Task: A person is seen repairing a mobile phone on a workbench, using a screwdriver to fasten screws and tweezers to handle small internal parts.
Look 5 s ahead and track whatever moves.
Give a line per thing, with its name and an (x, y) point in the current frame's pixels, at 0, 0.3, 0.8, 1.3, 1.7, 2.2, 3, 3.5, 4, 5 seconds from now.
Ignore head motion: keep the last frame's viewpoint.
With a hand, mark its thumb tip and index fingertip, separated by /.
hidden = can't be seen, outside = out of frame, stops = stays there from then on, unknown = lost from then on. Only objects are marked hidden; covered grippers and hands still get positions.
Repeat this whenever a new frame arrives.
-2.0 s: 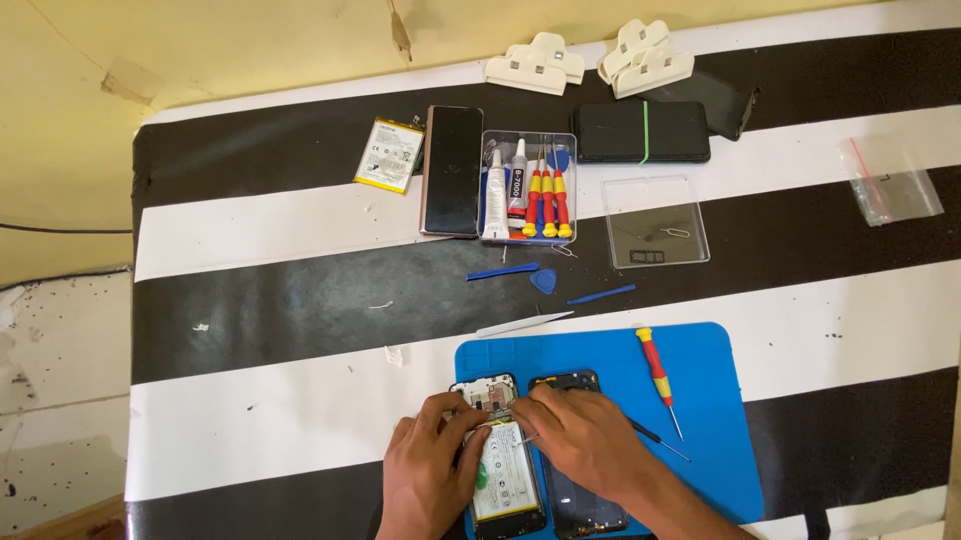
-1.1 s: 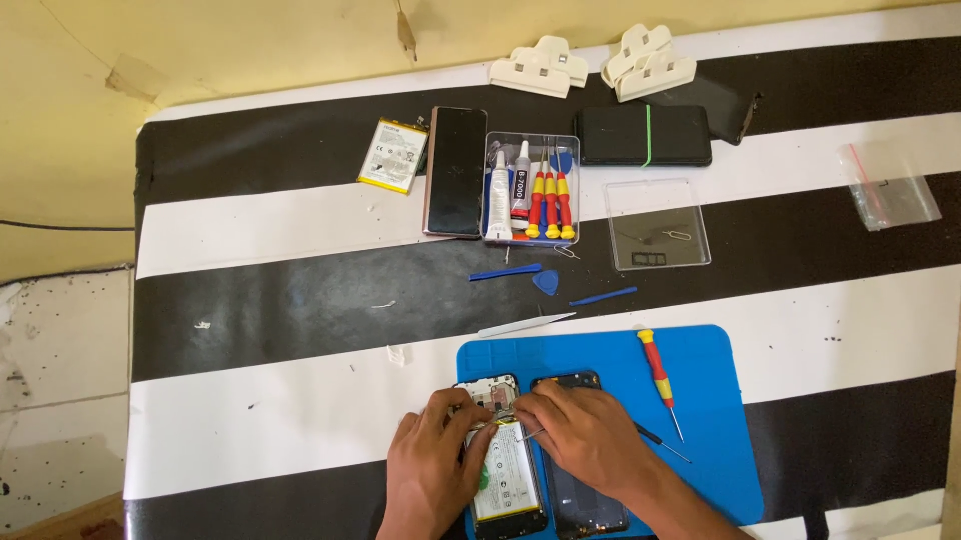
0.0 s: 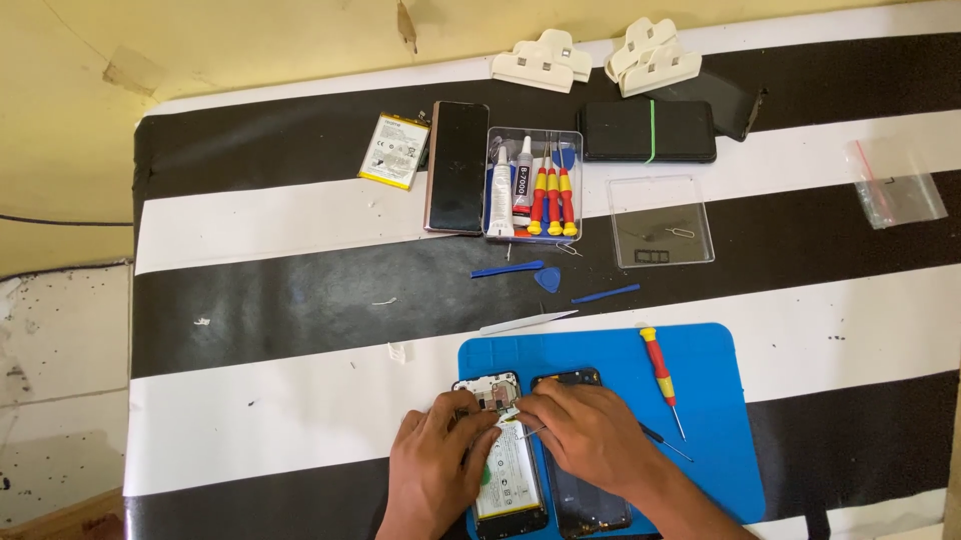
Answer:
left hand: (495, 429)/(492, 413) (494, 424)/(489, 408) (490, 421)/(487, 407) (487, 420)/(480, 409) (488, 415)/(481, 408) (488, 410)/(480, 403) (467, 415)/(474, 386) (482, 414)/(483, 386) (484, 408)/(482, 384) (486, 429)/(479, 410)
right hand: (522, 423)/(520, 402) (522, 421)/(521, 405) (520, 422)/(523, 407) (519, 417)/(521, 404) (520, 421)/(520, 408) (521, 432)/(513, 411) (512, 450)/(497, 413) (521, 457)/(495, 417) (523, 451)/(516, 414) (529, 438)/(507, 412)

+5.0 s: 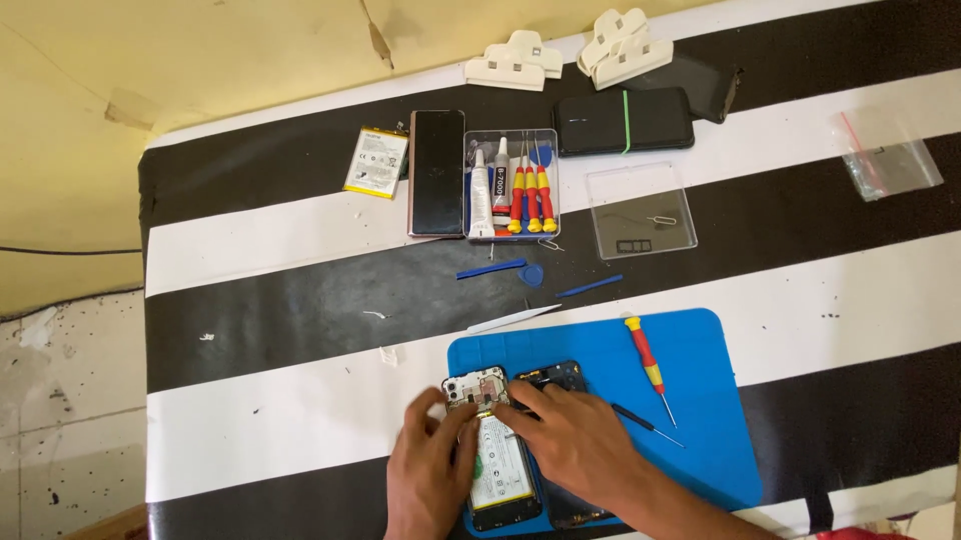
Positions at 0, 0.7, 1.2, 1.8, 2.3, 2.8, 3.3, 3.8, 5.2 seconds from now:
metal tweezers: hidden hidden hidden (730, 460) (671, 445) (668, 400) (647, 410) (643, 411) (580, 396)
small black screwdriver: (646, 424) (646, 424) (646, 424) (646, 424) (636, 432) (669, 381) stops
left hand: (475, 425)/(469, 407) (494, 449)/(481, 406) (493, 446)/(483, 399) (493, 449)/(481, 404) (494, 451)/(480, 405) (495, 448)/(489, 405) stops

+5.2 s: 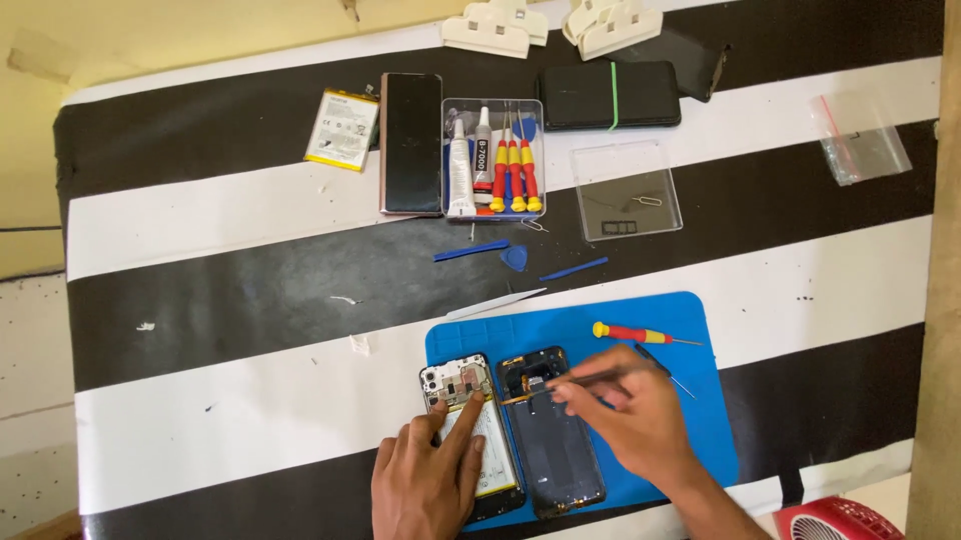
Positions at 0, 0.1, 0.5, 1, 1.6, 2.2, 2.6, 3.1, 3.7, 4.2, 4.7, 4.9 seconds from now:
red and yellow screwdriver: (638, 334) (638, 334) (638, 334) (638, 334) (638, 334) (638, 334) (638, 334) (638, 334) (638, 334) (632, 333) (659, 327) (672, 321)
metal tweezers: (568, 384) (556, 372) (533, 354) (534, 356) (532, 356) (531, 356) (532, 356) (541, 350) (684, 303) (668, 298) stops
right hand: (563, 391)/(571, 379) (538, 386)/(551, 368) (509, 374)/(529, 351) (511, 374)/(529, 351) (509, 374)/(527, 354) (509, 374)/(527, 354) (510, 372)/(528, 354) (515, 369)/(532, 349) (666, 308)/(675, 278) (632, 344)/(624, 307) (645, 349)/(662, 309) (649, 345)/(695, 288)

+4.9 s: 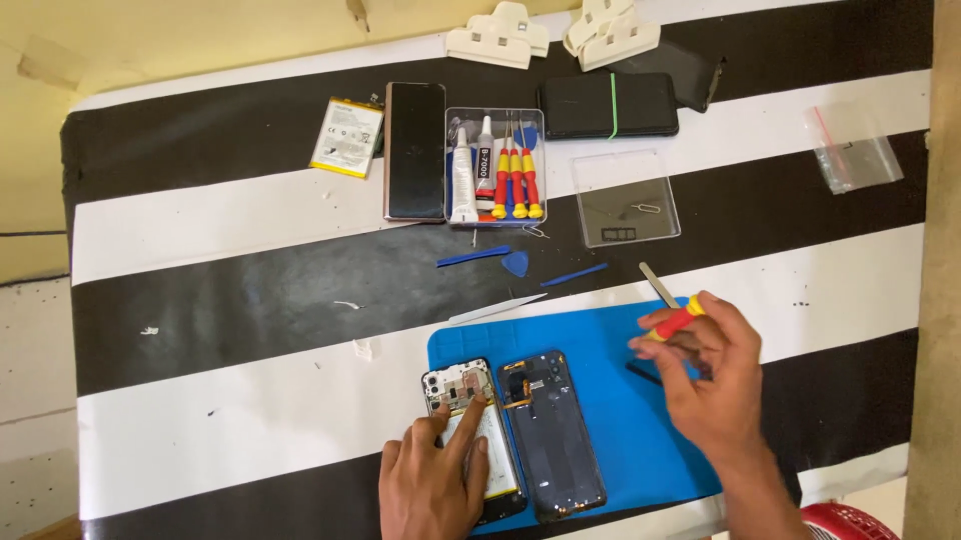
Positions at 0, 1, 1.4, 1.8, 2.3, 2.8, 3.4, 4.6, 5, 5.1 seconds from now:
red and yellow screwdriver: (670, 326) (525, 379) (524, 377) (524, 377) (530, 362) (536, 345) (491, 404) (487, 396) (499, 384) (495, 393)
right hand: (647, 349)/(693, 293) (511, 393)/(525, 356) (508, 390)/(520, 366) (507, 392)/(522, 358) (511, 383)/(551, 337) (519, 370)/(556, 316) (493, 421)/(484, 411) (481, 424)/(486, 394) (496, 405)/(492, 384) (495, 413)/(492, 387)

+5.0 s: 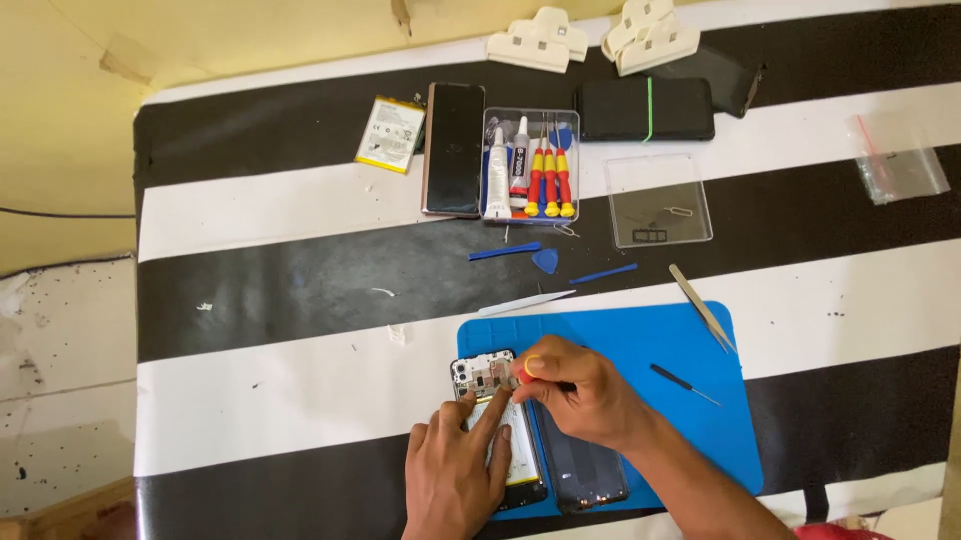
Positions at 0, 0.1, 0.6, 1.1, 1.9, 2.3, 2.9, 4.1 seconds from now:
red and yellow screwdriver: (527, 372) (523, 380) (513, 378) (523, 366) (521, 365) (524, 385) (691, 341) (682, 334)
left hand: (506, 430)/(505, 385) (505, 431)/(505, 384) (505, 430)/(503, 386) (505, 433)/(492, 387) (494, 450)/(481, 402) stops
right hand: (523, 393)/(521, 370) (521, 400)/(521, 372) (516, 393)/(511, 375) (520, 385)/(515, 360) (522, 385)/(509, 362) (523, 393)/(513, 385) (658, 355)/(728, 323) (650, 346)/(718, 318)

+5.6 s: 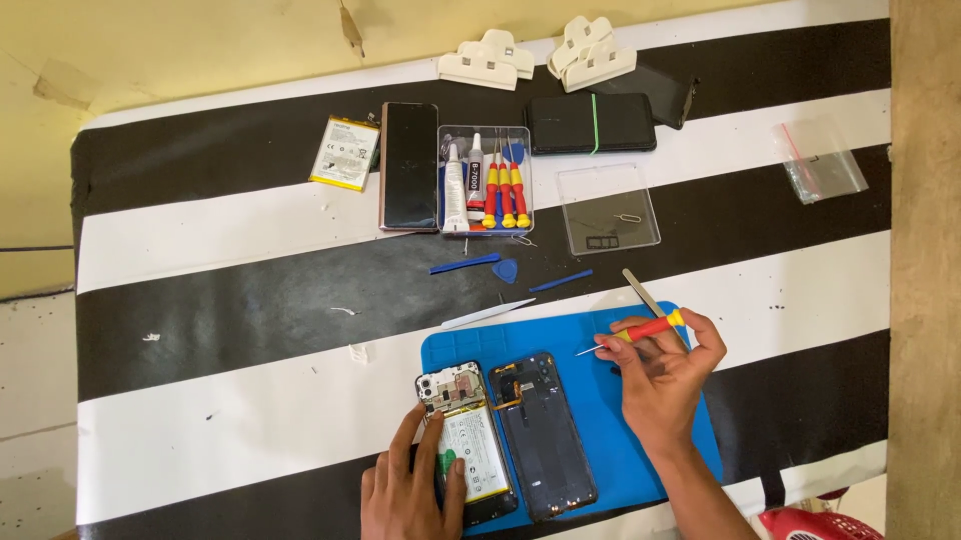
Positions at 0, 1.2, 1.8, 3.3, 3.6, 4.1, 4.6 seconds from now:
red and yellow screwdriver: (640, 332) (372, 444) (359, 435) (373, 432) stops
metal tweezers: (652, 303) (652, 302) (644, 330) (633, 327) stops
left hand: (464, 463)/(438, 416) (427, 435)/(408, 432) (409, 418)/(389, 413) (424, 417)/(407, 411) stops
right hand: (610, 344)/(671, 313) (653, 320)/(667, 303) (622, 338)/(617, 331) (610, 336)/(606, 334) stops

